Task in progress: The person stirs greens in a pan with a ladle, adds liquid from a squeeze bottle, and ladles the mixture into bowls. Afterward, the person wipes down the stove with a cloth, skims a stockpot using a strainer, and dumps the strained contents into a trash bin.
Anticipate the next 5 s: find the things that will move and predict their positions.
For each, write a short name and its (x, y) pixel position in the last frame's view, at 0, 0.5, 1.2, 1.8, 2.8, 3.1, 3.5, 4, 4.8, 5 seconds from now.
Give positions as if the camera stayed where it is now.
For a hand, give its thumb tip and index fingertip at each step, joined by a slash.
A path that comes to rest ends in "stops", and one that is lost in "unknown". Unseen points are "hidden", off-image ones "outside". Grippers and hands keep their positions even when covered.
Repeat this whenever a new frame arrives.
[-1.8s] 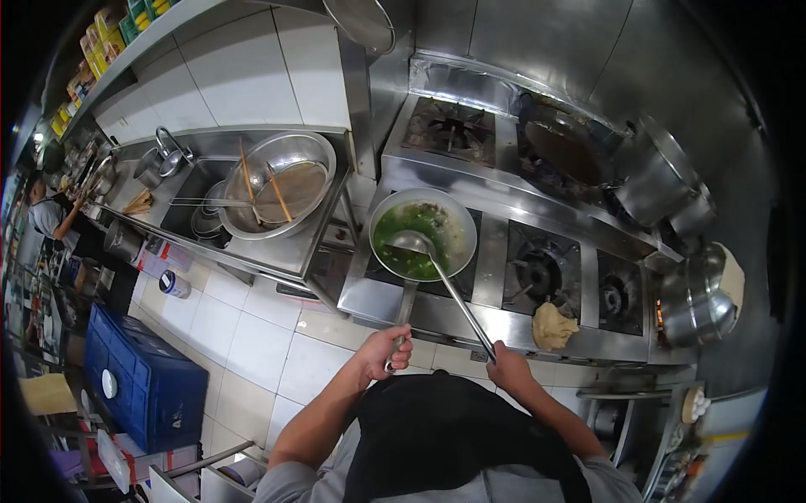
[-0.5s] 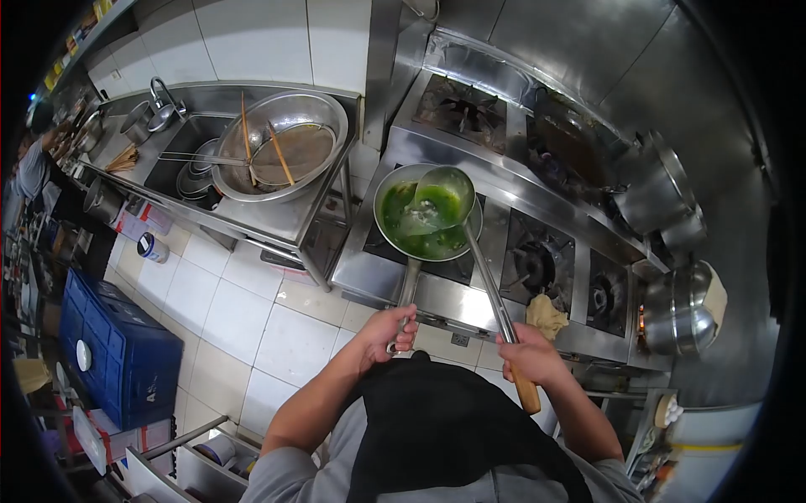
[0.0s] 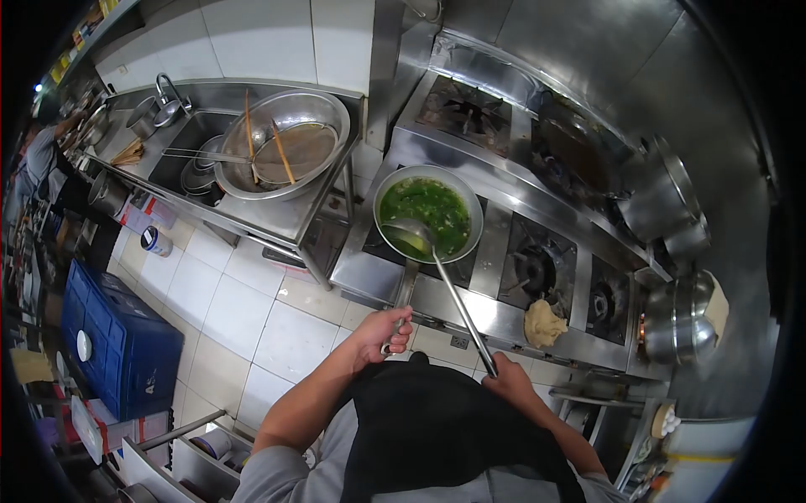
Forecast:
steel ladle with wooden grip: (446, 277) (447, 238) (467, 267) (457, 275) (463, 268) (472, 262) (484, 229) (470, 278) (491, 244) (492, 273)
left hand: (408, 308)/(408, 320) (410, 309)/(409, 320) (410, 308)/(410, 321) (411, 309)/(411, 321) (410, 310)/(410, 321) (410, 310)/(411, 321) (413, 310)/(412, 322) (405, 307)/(412, 321) (373, 482)/(380, 485) (388, 484)/(390, 486)
right hand: (489, 377)/(495, 368) (477, 320)/(484, 312) (496, 329)/(494, 327) (497, 373)/(502, 363) (490, 334)/(489, 332) (496, 355)/(497, 353) (513, 313)/(518, 305) (497, 342)/(498, 342) (511, 299)/(515, 292) (510, 307)/(511, 307)

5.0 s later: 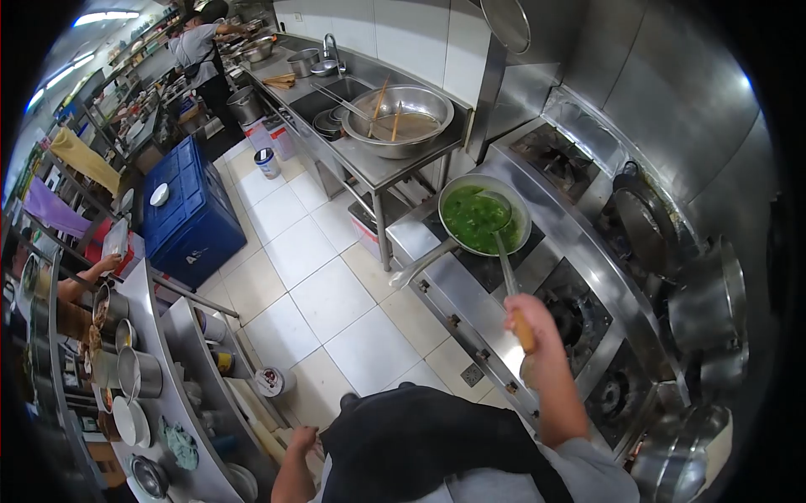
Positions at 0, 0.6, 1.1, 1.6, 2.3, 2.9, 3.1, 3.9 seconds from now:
steel ladle with wooden grip: (506, 264) (540, 246) (510, 261) (503, 268) (493, 278) (533, 263) (538, 259) (549, 252)
squeeze bottle of yellow liquid: hidden hidden hidden hidden (77, 441) (390, 214) (434, 197) (451, 154)
left hand: (316, 427)/(317, 432) (301, 429)/(302, 432) (240, 425)/(250, 433) unknown
right hand: (510, 304)/(511, 306) (532, 297)/(535, 297) (494, 300)/(502, 292) unknown

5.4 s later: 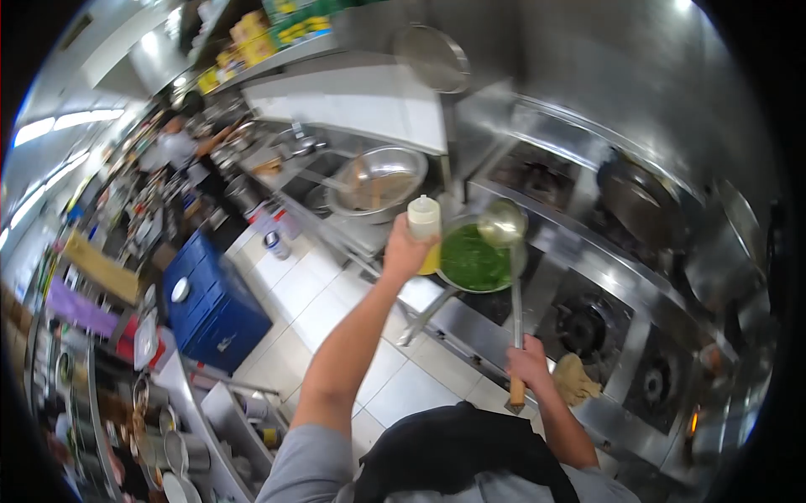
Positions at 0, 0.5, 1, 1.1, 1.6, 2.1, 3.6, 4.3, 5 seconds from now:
steel ladle with wooden grip: (516, 289) hidden hidden hidden (475, 300) (514, 285) (508, 266) (521, 297) (501, 289)
squeeze bottle of yellow liquid: (424, 234) (113, 469) hidden hidden hidden hidden hidden hidden hidden
left hand: (433, 239)/(416, 218) (124, 475)/(99, 466) unknown
right hand: (511, 350)/(513, 346) (443, 294)/(446, 297) unknown

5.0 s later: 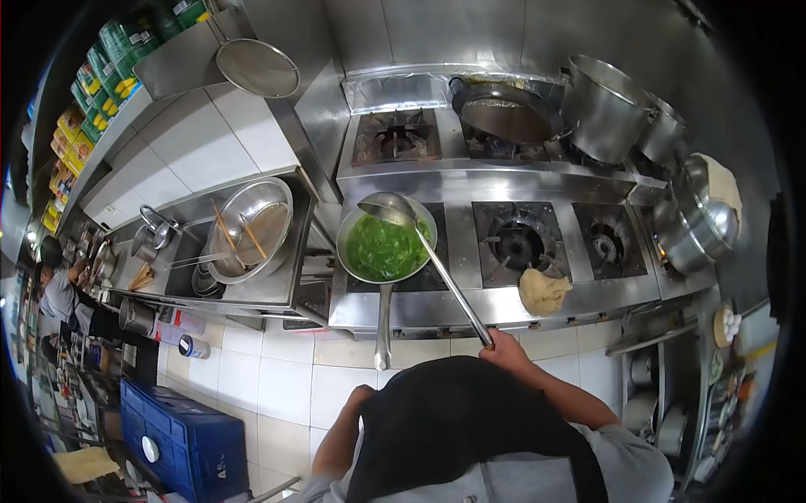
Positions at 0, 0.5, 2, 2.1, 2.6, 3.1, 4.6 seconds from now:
steel ladle with wooden grip: (433, 258) (441, 261) (419, 234) (419, 233) (426, 236) (428, 237) (446, 247)
right hand: (481, 352)/(489, 343) (483, 352)/(490, 343) (476, 302)/(480, 297) (475, 306)/(480, 302) (478, 310)/(482, 307) (477, 310)/(481, 306) (493, 323)/(497, 319)

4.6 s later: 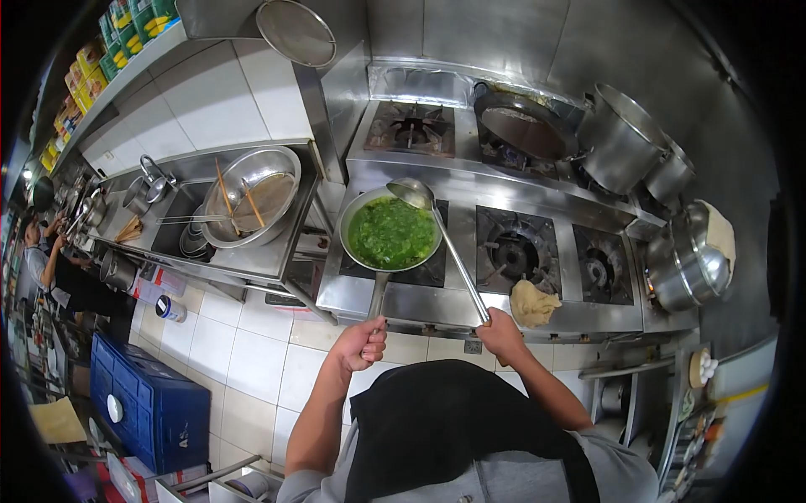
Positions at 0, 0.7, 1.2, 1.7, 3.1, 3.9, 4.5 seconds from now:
steel ladle with wooden grip: (450, 244) (416, 236) (445, 233) (456, 245) (445, 254) (449, 245) (436, 236)
right hand: (485, 326)/(489, 324) (482, 289)/(483, 281) (539, 245)/(536, 238) (500, 325)/(504, 320) (468, 353)/(474, 353) (482, 342)/(485, 340) (481, 333)/(482, 333)

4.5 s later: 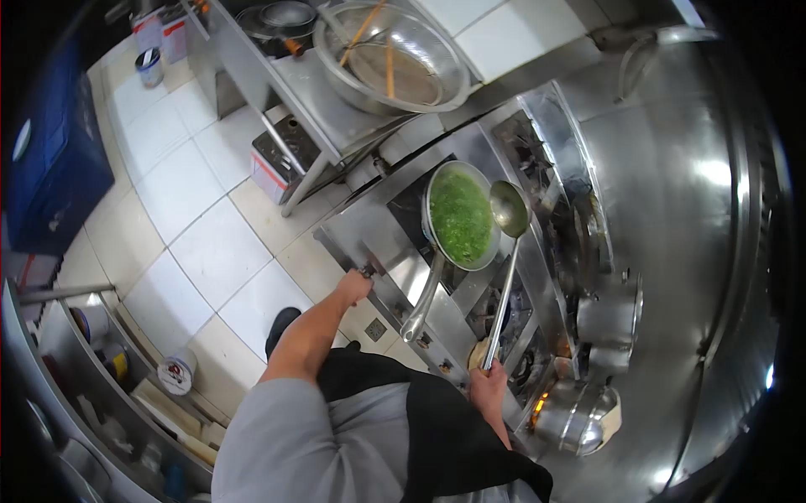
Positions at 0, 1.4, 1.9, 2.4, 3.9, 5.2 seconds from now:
long-handled metal pan with greens: (461, 216) (482, 228) (484, 231) (484, 229) (483, 237) (261, 495)
steel ladle with wooden grip: (510, 270) (504, 247) (520, 235) (552, 263) (505, 301) (331, 482)
dark stove control knob: (368, 270) hidden hidden hidden hidden (387, 377)
left hand: (375, 283)/(363, 281) (431, 293)/(423, 303) (433, 292)/(421, 304) (432, 297)/(425, 308) (438, 346)/(427, 339) outside
right hand: (477, 369)/(479, 370) (515, 323)/(517, 319) (585, 266)/(582, 261) (578, 344)/(580, 336) (486, 390)/(487, 389) (453, 480)/(453, 472)

